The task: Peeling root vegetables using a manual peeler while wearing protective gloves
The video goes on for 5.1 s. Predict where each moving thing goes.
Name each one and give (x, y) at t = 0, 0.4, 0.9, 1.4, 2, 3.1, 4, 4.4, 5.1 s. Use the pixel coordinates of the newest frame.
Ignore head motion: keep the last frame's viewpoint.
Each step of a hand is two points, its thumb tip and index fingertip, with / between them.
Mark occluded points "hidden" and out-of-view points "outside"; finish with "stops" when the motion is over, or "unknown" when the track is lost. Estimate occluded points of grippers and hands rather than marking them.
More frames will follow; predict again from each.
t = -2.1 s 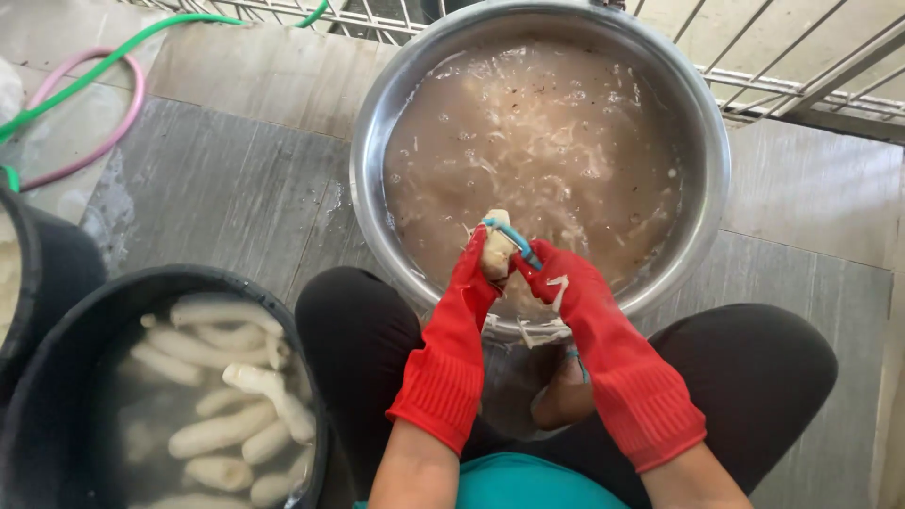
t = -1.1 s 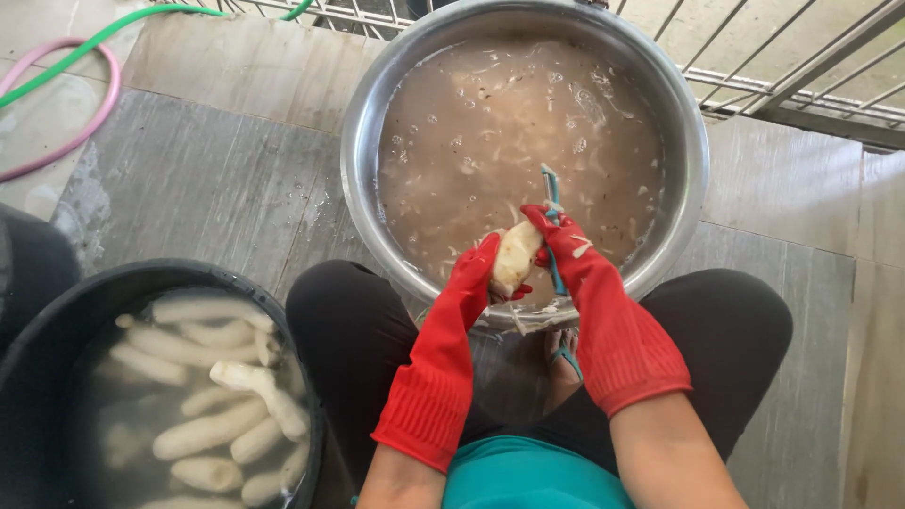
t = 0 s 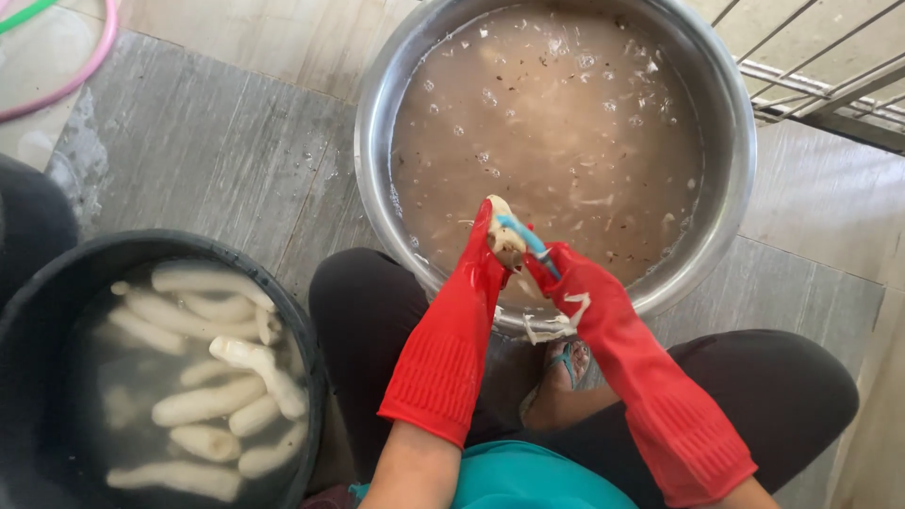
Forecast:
pale root vegetable: (505, 236) (512, 244) (516, 239) (523, 253) (524, 255) (533, 241) (528, 254) (526, 256) (521, 248)
blue peeler: (530, 240) (524, 251) (531, 255) (552, 230) (548, 232) (544, 256) (551, 240) stops
left hand: (457, 180)/(455, 170) (486, 231)/(476, 230) (497, 243)/(488, 252) (505, 220)/(523, 231) (508, 224)/(525, 231) (516, 216)/(530, 216) (511, 221)/(533, 229) (511, 226)/(529, 228) (509, 218)/(537, 233)
right hand: (525, 265)/(541, 253) (523, 274)/(535, 274) (540, 267)/(549, 261) (555, 257)/(561, 249) (556, 258)/(564, 242) (554, 272)/(552, 268) (558, 271)/(567, 268) (565, 298)/(568, 272) (557, 263)/(567, 258)

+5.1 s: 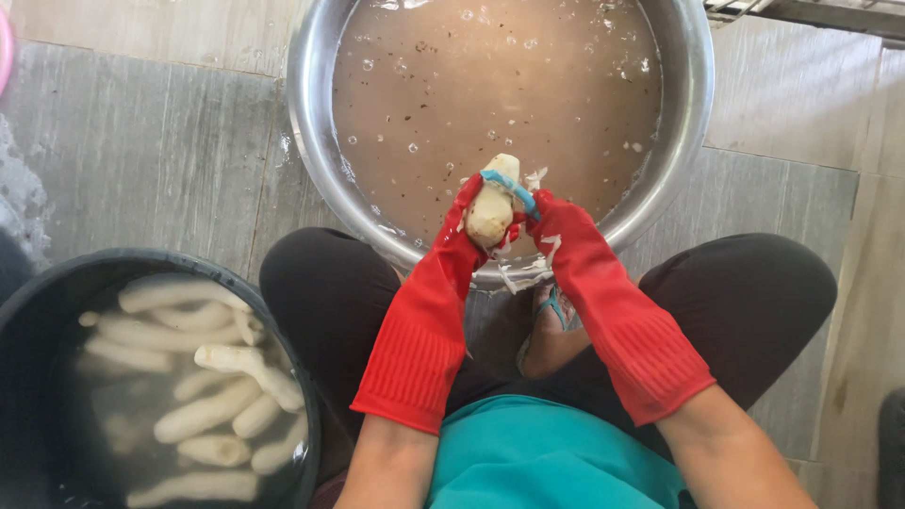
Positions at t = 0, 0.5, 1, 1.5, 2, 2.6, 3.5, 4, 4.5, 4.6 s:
pale root vegetable: (492, 204) (494, 209) (500, 210) (502, 217) (511, 217) (512, 217) (505, 216) (507, 221) stops
blue peeler: (520, 192) (518, 197) (537, 165) (517, 202) (540, 176) (542, 175) (517, 203) (520, 215) (511, 220) (532, 207)
left hand: (473, 174)/(506, 185) (478, 178)/(509, 193) (489, 195)/(514, 204) (499, 193)/(509, 199) (521, 220)/(505, 189) (519, 221)/(515, 202) (519, 229)/(504, 207) (523, 251)/(503, 221) (517, 240)/(501, 210) (514, 244)/(503, 217)
right hand: (531, 213)/(540, 207) (534, 217)/(545, 205) (552, 185)/(551, 187) (531, 241)/(527, 228) (549, 205)/(557, 198) (544, 206)/(557, 202) (535, 225)/(542, 215) (540, 231)/(547, 226) (528, 242)/(536, 231) (552, 226)/(557, 225)

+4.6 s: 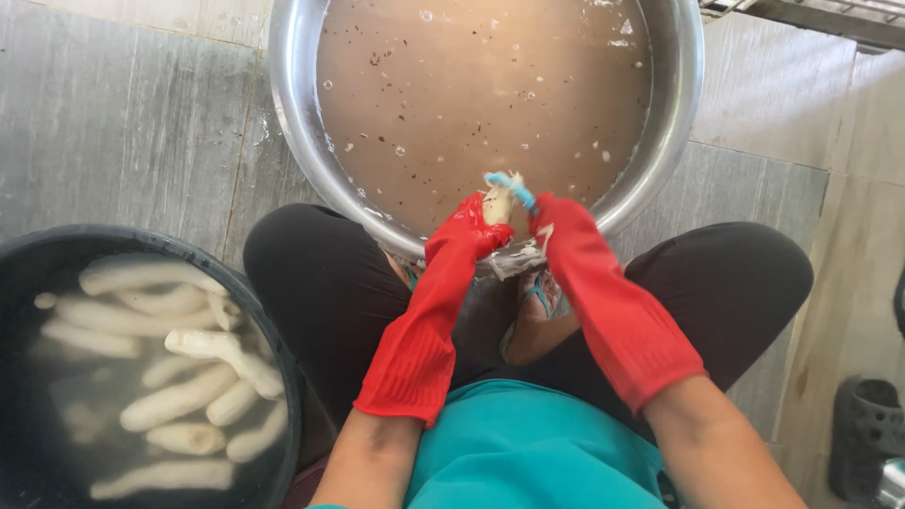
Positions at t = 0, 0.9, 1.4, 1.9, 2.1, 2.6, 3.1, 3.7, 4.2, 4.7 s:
pale root vegetable: (496, 208) (503, 197) (494, 184) (501, 190) (498, 190) (502, 189) (486, 179) (497, 178) (482, 174) (480, 173)
blue peeler: (520, 192) (548, 170) (509, 184) (540, 165) (515, 191) (559, 154) (507, 190) (517, 172) (504, 188) (497, 189)
left hand: (504, 229)/(492, 202) (508, 221)/(486, 190) (508, 209)/(488, 181) (510, 198)/(490, 184) (514, 206)/(484, 183) (504, 192)/(488, 182) (467, 168)/(483, 170) (465, 170)/(469, 170) (456, 167)/(461, 162) (458, 162)/(446, 172)
right hand: (540, 212)/(545, 212) (553, 197)/(561, 198) (519, 216)/(526, 209) (534, 201)/(547, 198) (519, 218)/(527, 213) (544, 183)/(551, 189) (510, 221)/(516, 221) (500, 215)/(518, 224) (504, 223)/(507, 213) (516, 223)/(519, 223)

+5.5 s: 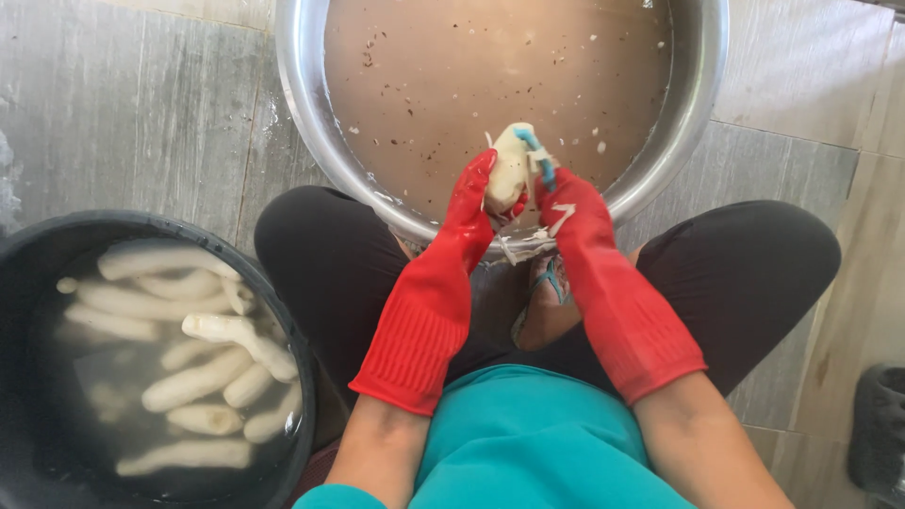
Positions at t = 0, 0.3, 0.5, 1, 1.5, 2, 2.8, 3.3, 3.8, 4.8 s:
pale root vegetable: (509, 168) (504, 166) (513, 169) (505, 170) (513, 173) (527, 199) (497, 173) (508, 182) (515, 183) (521, 193)
blue peeler: (542, 156) (518, 167) (545, 151) (542, 149) (548, 145) (590, 118) (528, 163) (536, 155) (555, 148) (574, 137)
left hand: (485, 147)/(501, 166) (485, 144)/(500, 163) (492, 152)/(494, 151) (485, 154)/(511, 156) (491, 154)/(513, 160) (515, 164)/(542, 183) (477, 147)/(494, 151) (493, 152)/(509, 155) (499, 148)/(521, 170) (506, 163)/(533, 178)
right hand: (549, 201)/(550, 192) (536, 197)/(529, 188) (539, 178)/(541, 187) (532, 177)/(543, 183) (537, 170)/(542, 175) (550, 125)/(534, 127) (522, 201)/(528, 214) (525, 190)/(539, 196) (537, 179)/(546, 194) (558, 173)/(569, 175)

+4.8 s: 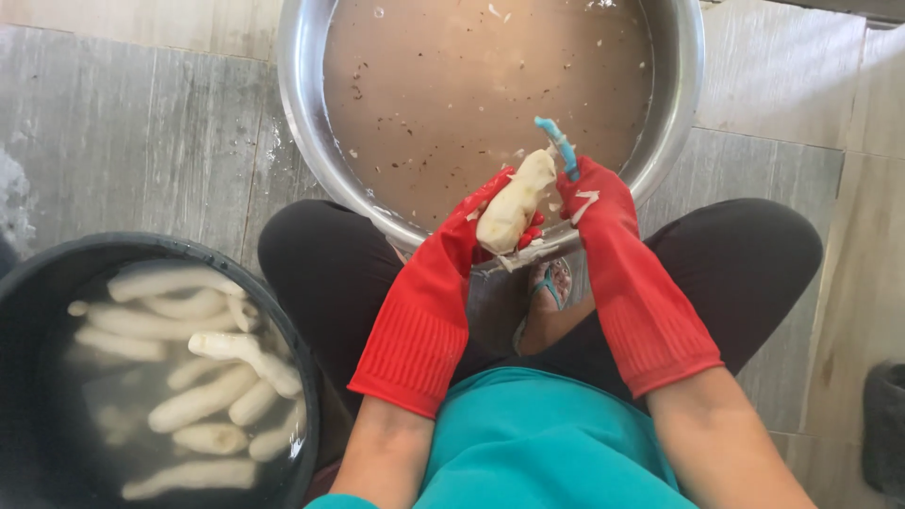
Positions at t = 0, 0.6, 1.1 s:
pale root vegetable: (515, 202) (494, 197) (489, 173)
blue peeler: (564, 147) (519, 175) (535, 160)
left hand: (499, 174)/(526, 188) (500, 164)/(505, 169) (483, 140)/(513, 172)
right hand: (551, 182)/(562, 184) (526, 204)/(533, 203) (526, 206)/(529, 204)

